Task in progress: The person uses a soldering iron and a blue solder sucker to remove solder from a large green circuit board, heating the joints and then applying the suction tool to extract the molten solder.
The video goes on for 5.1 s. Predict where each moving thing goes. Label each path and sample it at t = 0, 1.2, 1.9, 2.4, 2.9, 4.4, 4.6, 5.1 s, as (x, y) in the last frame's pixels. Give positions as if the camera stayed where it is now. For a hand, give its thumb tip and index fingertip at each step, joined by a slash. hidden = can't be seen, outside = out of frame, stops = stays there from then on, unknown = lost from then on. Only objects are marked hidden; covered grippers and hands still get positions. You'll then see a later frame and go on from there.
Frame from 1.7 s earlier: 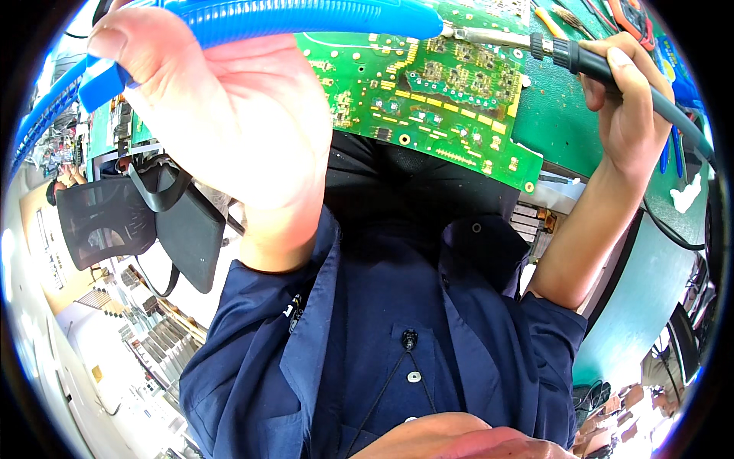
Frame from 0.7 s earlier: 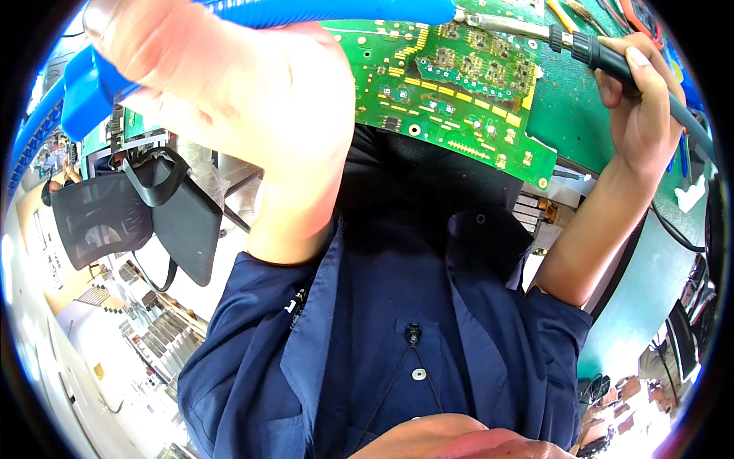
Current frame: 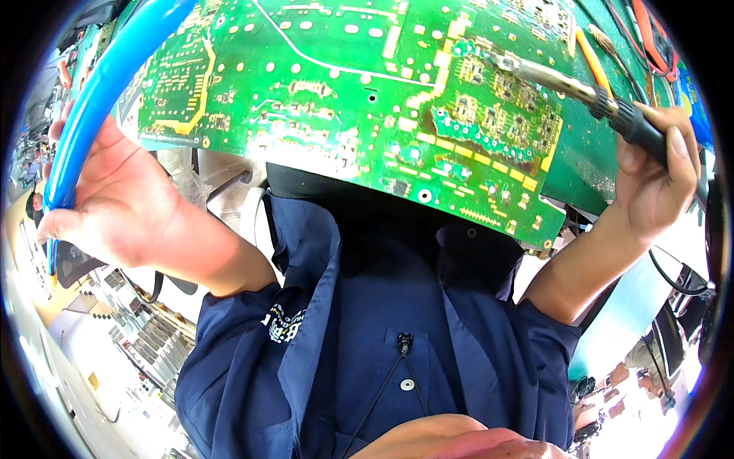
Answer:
blue solder sucker: (86, 120) (124, 97) (141, 87) (130, 94) (84, 164) (250, 239) (262, 235) (192, 200)
soldering iron: (628, 120) (626, 167) (607, 197) (605, 187) (665, 205) (358, 365) (367, 352) (592, 387)
left hand: (38, 249)/(35, 175) (53, 199)/(64, 131) (69, 189)/(78, 119) (72, 181)/(85, 109) (48, 248)/(51, 194) (378, 271)/(379, 246) (375, 270)/(379, 248) (212, 198)/(179, 160)
right hand: (683, 142)/(643, 98) (679, 197)/(651, 150) (660, 234)/(627, 194) (652, 220)/(618, 186) (681, 318)/(680, 222) (319, 360)/(355, 337) (326, 359)/(361, 325) (527, 451)/(566, 371)

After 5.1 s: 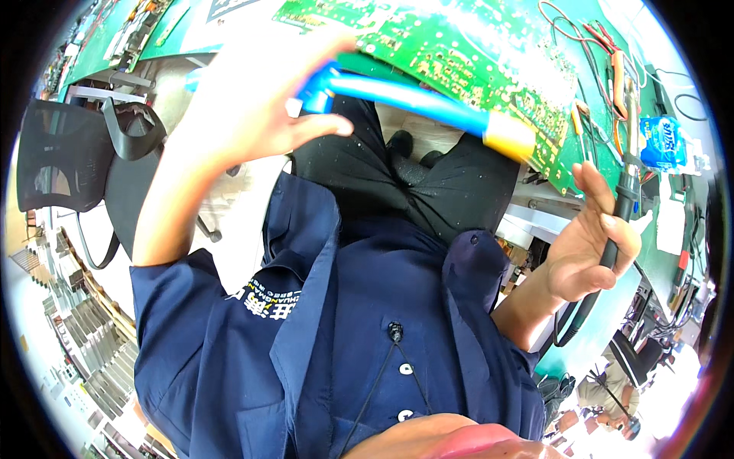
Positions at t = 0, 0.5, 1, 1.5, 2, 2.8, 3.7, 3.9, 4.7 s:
blue solder sucker: (315, 87) outside outside (379, 77) (402, 148) (365, 137) (258, 47) outside outside
soldering iron: (625, 201) (623, 189) (623, 174) (623, 164) (563, 151) (487, 162) (615, 204) (618, 179) (632, 163)
left hand: (330, 97)/(344, 46) outside outside (401, 101)/(402, 45) (393, 149)/(418, 123) (421, 189)/(425, 179) (294, 58)/(267, 7) outside outside
right hand: (610, 294)/(608, 209) (610, 230)/(607, 190) (616, 214)/(608, 177) (626, 236)/(612, 171) (597, 277)/(556, 160) (409, 261)/(450, 190) (585, 297)/(590, 221) (592, 195)/(599, 179) (671, 228)/(639, 139)

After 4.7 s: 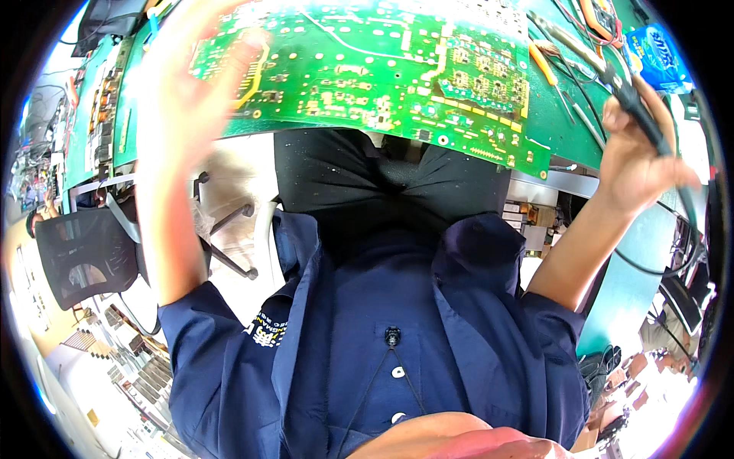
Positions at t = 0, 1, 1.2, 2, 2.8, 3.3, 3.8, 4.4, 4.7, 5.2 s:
soldering iron: (628, 101) (582, 78) (575, 79) (580, 84) (584, 73) (579, 53) (577, 51) (580, 58) (584, 79) (581, 93)
solder wire: (349, 47) (408, 31) (411, 37) stops
left hand: (240, 27)/outside (368, 35)/(382, 22) (370, 38)/(387, 25) (374, 35)/(389, 25) (372, 34)/(380, 25) (377, 29)/(387, 20) (377, 29)/(387, 20) (384, 36)/(392, 23) (387, 31)/(396, 17) (377, 37)/(388, 22)
right hand: (696, 182)/(628, 64) (622, 74)/(588, 58) (619, 80)/(585, 66) (619, 86)/(587, 73) (614, 64)/(583, 52) (595, 35)/(569, 30) (598, 35)/(568, 28) (603, 38)/(576, 39) (608, 58)/(588, 62) (607, 80)/(588, 86)

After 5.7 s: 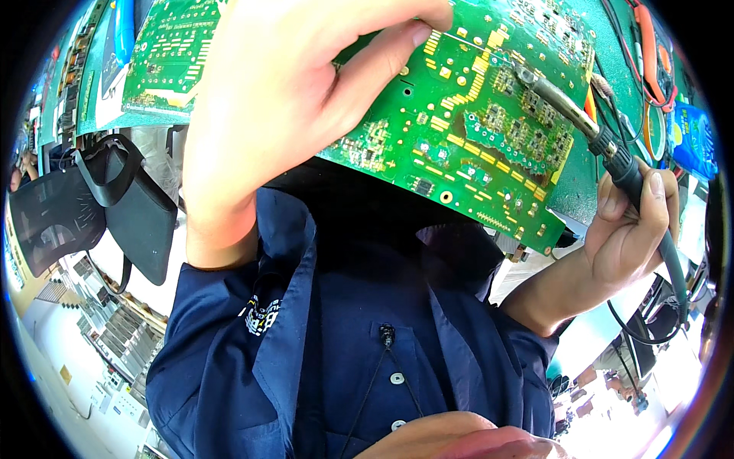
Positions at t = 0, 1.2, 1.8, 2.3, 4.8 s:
soldering iron: (623, 170) (625, 164) (625, 163) (626, 161) (638, 127)
solder wire: (463, 40) (482, 28) (485, 31) (485, 33) hidden
right hand: (657, 176)/(631, 163) (656, 170)/(633, 167) (654, 167)/(633, 162) (657, 166)/(635, 161) (658, 128)/(649, 129)

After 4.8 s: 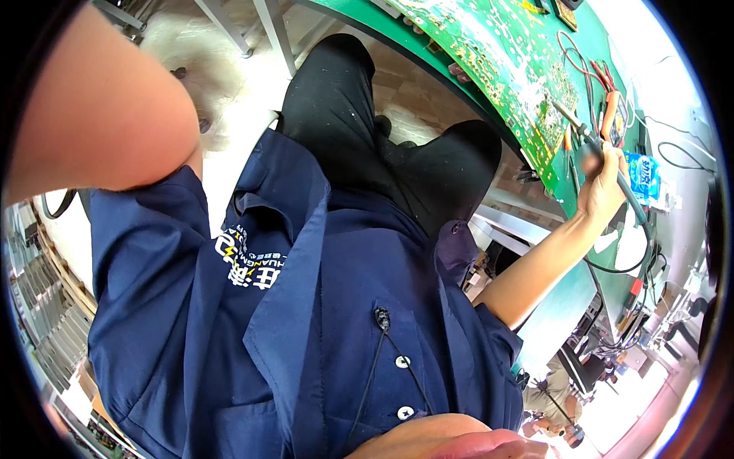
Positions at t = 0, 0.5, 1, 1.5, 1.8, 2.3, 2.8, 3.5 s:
blue solder sucker: outside outside outside outside hidden (624, 94) (613, 81) (611, 64)
right hand: (607, 144)/(602, 146) (611, 143)/(604, 143) (608, 151)/(600, 158) (604, 145)/(595, 159) (604, 143)/(594, 155) stops

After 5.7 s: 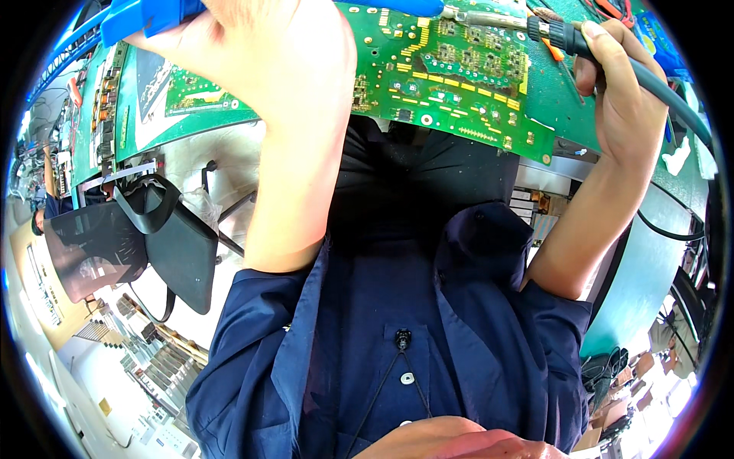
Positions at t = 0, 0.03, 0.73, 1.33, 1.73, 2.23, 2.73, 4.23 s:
blue solder sucker: (189, 7) (190, 8) (191, 54) (141, 117) (152, 97) (184, 85) (205, 74) (86, 119)
soldering iron: (570, 39) (570, 39) (570, 42) (597, 85) (551, 82) (503, 71) (476, 76) (474, 63)
right hand: (591, 30)/(580, 42) (591, 30)/(580, 42) (590, 33)/(586, 58) (627, 83)/(605, 71) (572, 111)/(580, 69) (511, 102)/(518, 63) (494, 97)/(492, 65) (492, 68)/(502, 67)

